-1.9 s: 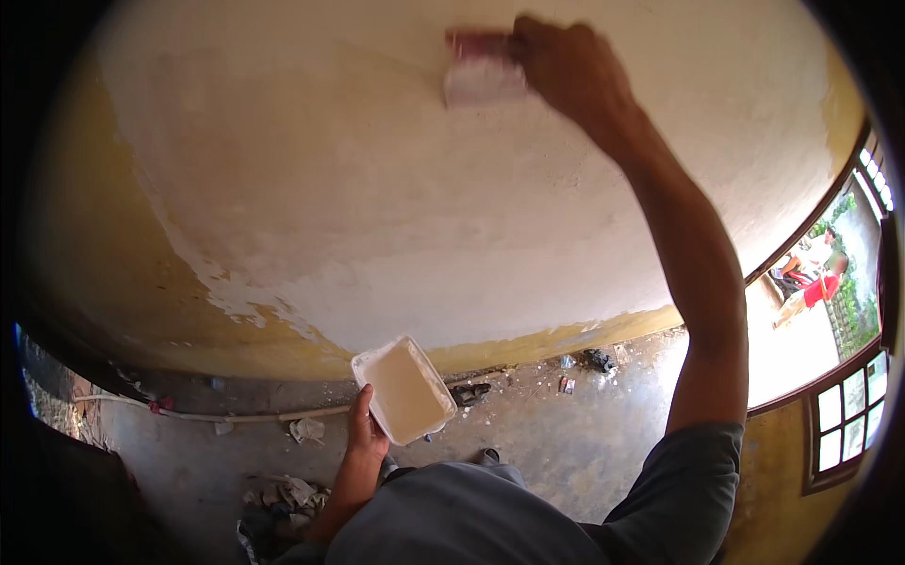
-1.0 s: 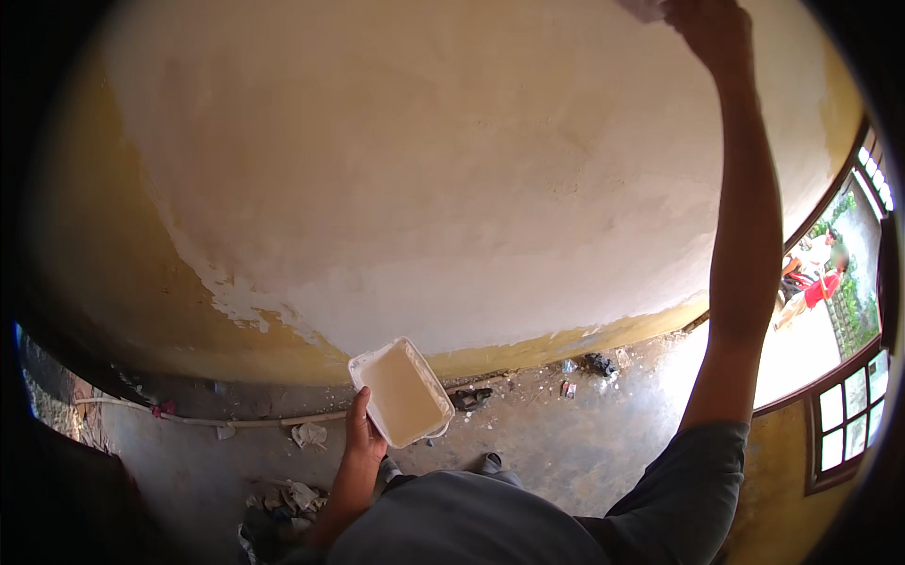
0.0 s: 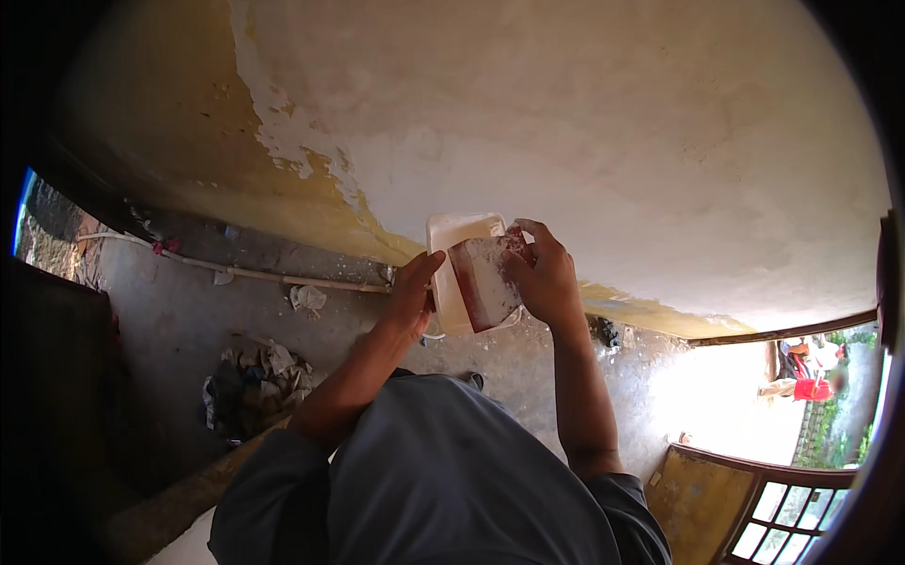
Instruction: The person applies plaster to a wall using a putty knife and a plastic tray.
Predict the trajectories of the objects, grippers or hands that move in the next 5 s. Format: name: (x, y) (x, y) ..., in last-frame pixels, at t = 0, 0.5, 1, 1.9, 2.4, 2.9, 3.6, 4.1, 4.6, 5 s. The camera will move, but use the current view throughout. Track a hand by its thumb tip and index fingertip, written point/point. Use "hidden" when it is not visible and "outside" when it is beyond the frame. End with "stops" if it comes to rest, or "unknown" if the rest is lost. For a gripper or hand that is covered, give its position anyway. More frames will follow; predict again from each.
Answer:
white rectangular plastic tray: (467, 273) (475, 274) (474, 273) (481, 273) (487, 274) (499, 263) (489, 278) (489, 272) (485, 275) (483, 277)
red plaster-stained putty knife: (489, 280) (477, 276) (495, 275) (488, 279) (520, 247) (473, 251) (512, 261) (500, 268) (496, 251) (496, 244)
left hand: (437, 256)/(449, 256) (445, 259)/(456, 258) (448, 252)/(463, 253) (455, 254)/(469, 253) (459, 255)/(472, 250) stops
right hand: (512, 257)/(521, 224) (494, 263)/(504, 237) (516, 258)/(529, 232) (503, 263)/(520, 239) (534, 245)/(542, 217) (478, 270)/(488, 243) (524, 251)/(537, 228) (515, 261)/(525, 241) (508, 255)/(516, 227) (512, 252)/(516, 224)

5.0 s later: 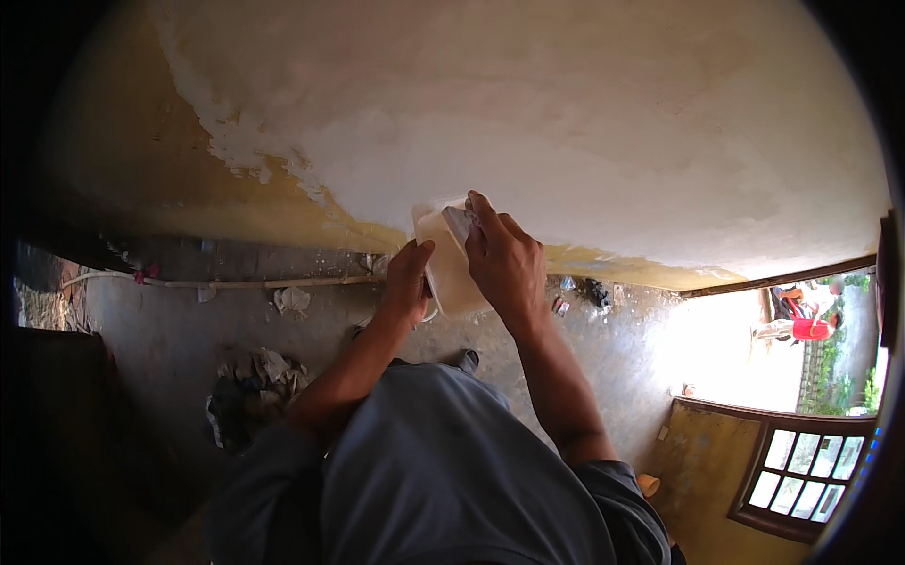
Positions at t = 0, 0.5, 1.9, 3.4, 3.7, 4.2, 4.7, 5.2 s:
white rectangular plastic tray: (454, 258) (400, 238) (280, 294) (268, 257) (271, 251) (270, 255) (268, 257) (285, 254)
red plaster-stained putty knife: (460, 225) (495, 205) (339, 86) (361, 160) (351, 171) (338, 211) (359, 141) (367, 135)
left hand: (428, 241)/(440, 235) (357, 229)/(373, 220) (244, 306)/(259, 291) (231, 256)/(253, 248) (231, 252)/(253, 244) (233, 254)/(254, 247) (232, 257)/(254, 248) (247, 252)/(269, 245)
right hand: (478, 230)/(478, 200) (514, 222)/(505, 215) (366, 100)/(348, 103) (404, 139)/(387, 151) (366, 170)/(361, 174) (357, 204)/(348, 208) (372, 165)/(357, 164) (386, 150)/(382, 147)

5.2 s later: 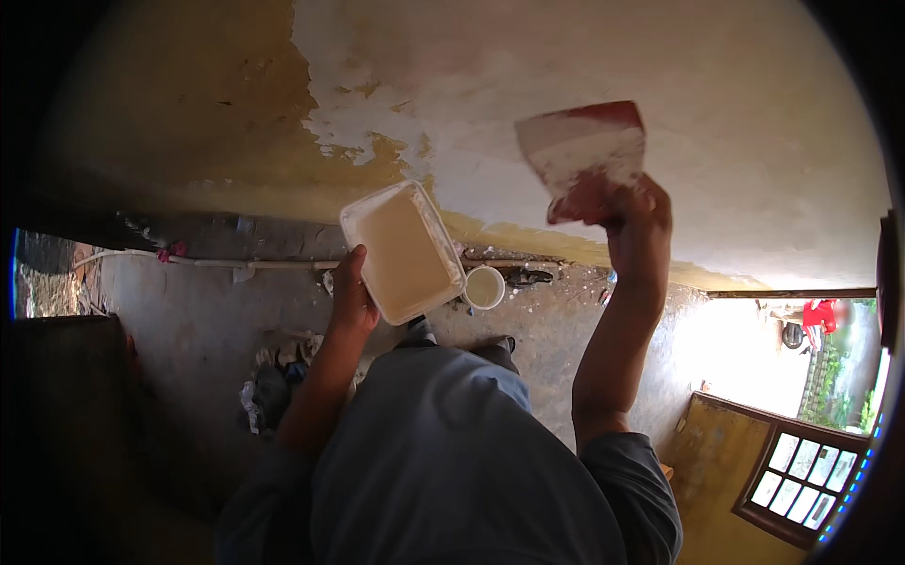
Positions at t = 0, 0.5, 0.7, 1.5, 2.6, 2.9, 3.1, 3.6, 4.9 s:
white rectangular plastic tray: (403, 251) (448, 254) (452, 255) (437, 241) (410, 244) (404, 250) (406, 250) (392, 252) (374, 254)
red plaster-stained putty knife: (583, 158) (461, 239) (453, 248) (496, 229) (538, 210) (543, 190) (559, 174) (579, 166) (563, 216)
left hand: (358, 248)/(377, 238) (412, 242)/(426, 236) (418, 244)/(431, 239) (396, 230)/(410, 220) (368, 239)/(385, 228) (362, 244)/(379, 233) (365, 243)/(381, 233) (351, 248)/(368, 235) (331, 249)/(352, 233)
right hand: (609, 183)/(595, 175) (479, 224)/(491, 229) (471, 233)/(480, 236) (522, 231)/(515, 230) (540, 222)/(536, 216) (551, 199)/(544, 192) (568, 180)/(560, 172) (549, 179)/(564, 174) (556, 230)/(559, 224)

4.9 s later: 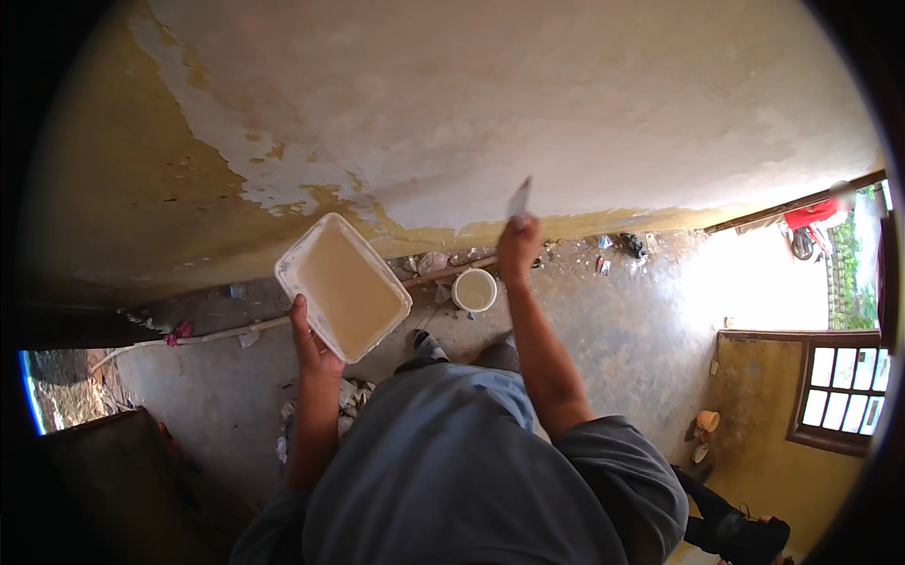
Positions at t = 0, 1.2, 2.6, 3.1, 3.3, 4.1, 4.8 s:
white rectangular plastic tray: (342, 288) (345, 287) (364, 286) (376, 282) (391, 280) (389, 274) (378, 265)
red plaster-stained putty knife: (520, 201) (346, 196) (515, 154) (398, 282) (392, 265) (389, 275) (499, 203)
left hand: (300, 295)/(320, 274) (300, 296)/(322, 277) (320, 285)/(341, 270) (340, 275)/(361, 264) (350, 273)/(369, 263) (353, 265)/(371, 256) (332, 265)/(351, 250)
right hand: (517, 217)/(520, 210) (350, 222)/(359, 207) (522, 160)/(517, 159) (424, 263)/(431, 235) (412, 255)/(417, 228) (403, 264)/(408, 249) (516, 227)/(510, 218)

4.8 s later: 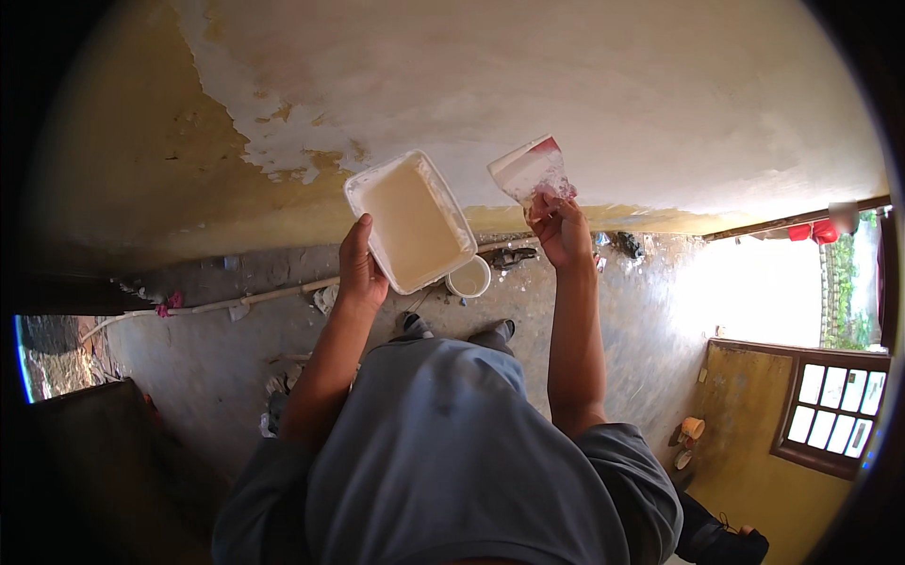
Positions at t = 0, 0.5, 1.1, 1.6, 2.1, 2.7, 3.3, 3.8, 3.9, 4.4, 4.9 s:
white rectangular plastic tray: (412, 222) (390, 240) (399, 241) (428, 235) (469, 229) (477, 225) (434, 232) (409, 236) (416, 233) stops
red plaster-stained putty knife: (532, 174) (574, 138) (578, 129) (592, 142) (599, 169) (620, 136) (613, 167) (588, 179) (628, 173) (621, 153) (492, 130)
left hand: (367, 217)/(383, 207) (347, 238)/(363, 227) (358, 238)/(372, 229) (390, 230)/(399, 223) (435, 222)/(436, 215) (446, 218)/(444, 212) (396, 227)/(402, 221) (371, 231)/(379, 223) (377, 228)/(384, 220) stops
right hand: (547, 198)/(541, 189) (584, 144)/(578, 141) (587, 141)/(585, 141) (600, 152)/(596, 149) (611, 152)/(609, 151) (626, 141)/(624, 137) (612, 176)/(612, 166) (583, 188)/(584, 181) (623, 180)/(622, 173) (585, 159)/(595, 149) (495, 163)/(498, 142)

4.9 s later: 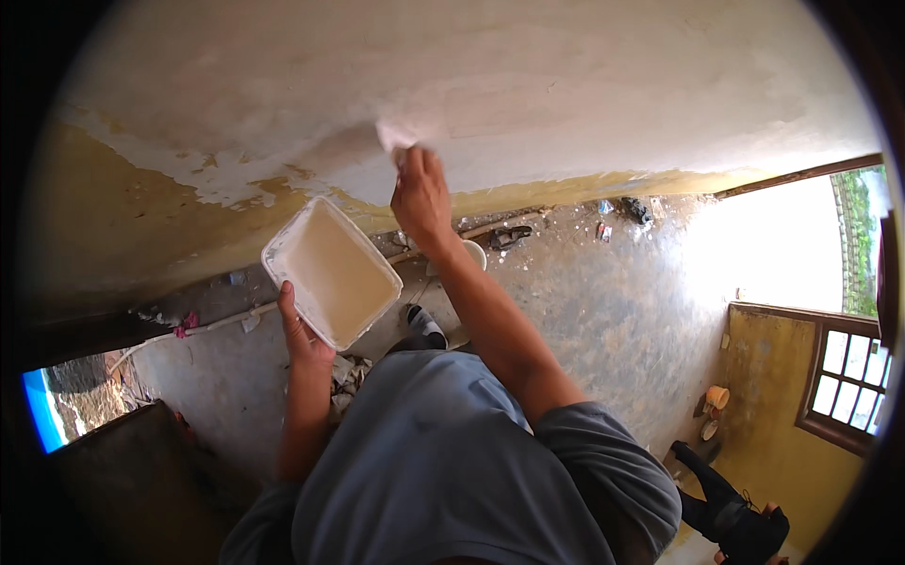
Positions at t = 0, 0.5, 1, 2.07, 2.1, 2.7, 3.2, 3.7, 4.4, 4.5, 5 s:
white rectangular plastic tray: (332, 273) (334, 274) (337, 283) (336, 288) (335, 288) (339, 282) (339, 283) (341, 287) (342, 281) stops
red plaster-stained putty knife: (397, 138) (409, 132) (464, 99) (439, 110) (440, 115) (462, 165) (495, 171) (494, 169) (387, 145) (425, 136) (582, 126)
left hand: (285, 283)/(306, 260) (287, 286)/(309, 264) (291, 293)/(316, 274) (288, 299)/(310, 280) (289, 299)/(311, 279) (292, 293)/(314, 272) (290, 292)/(313, 274) (292, 297)/(315, 277) (292, 294)/(315, 272) (293, 294)/(316, 270) (299, 290)/(322, 268)
right hand: (408, 175)/(406, 150) (405, 170)/(412, 147) (456, 132)/(438, 106) (455, 140)/(459, 138) (454, 128)/(459, 125) (474, 168)/(475, 172) (503, 171)/(503, 171) (498, 183)/(499, 185) (410, 154)/(417, 158) (445, 140)/(452, 143) (575, 139)/(586, 132)

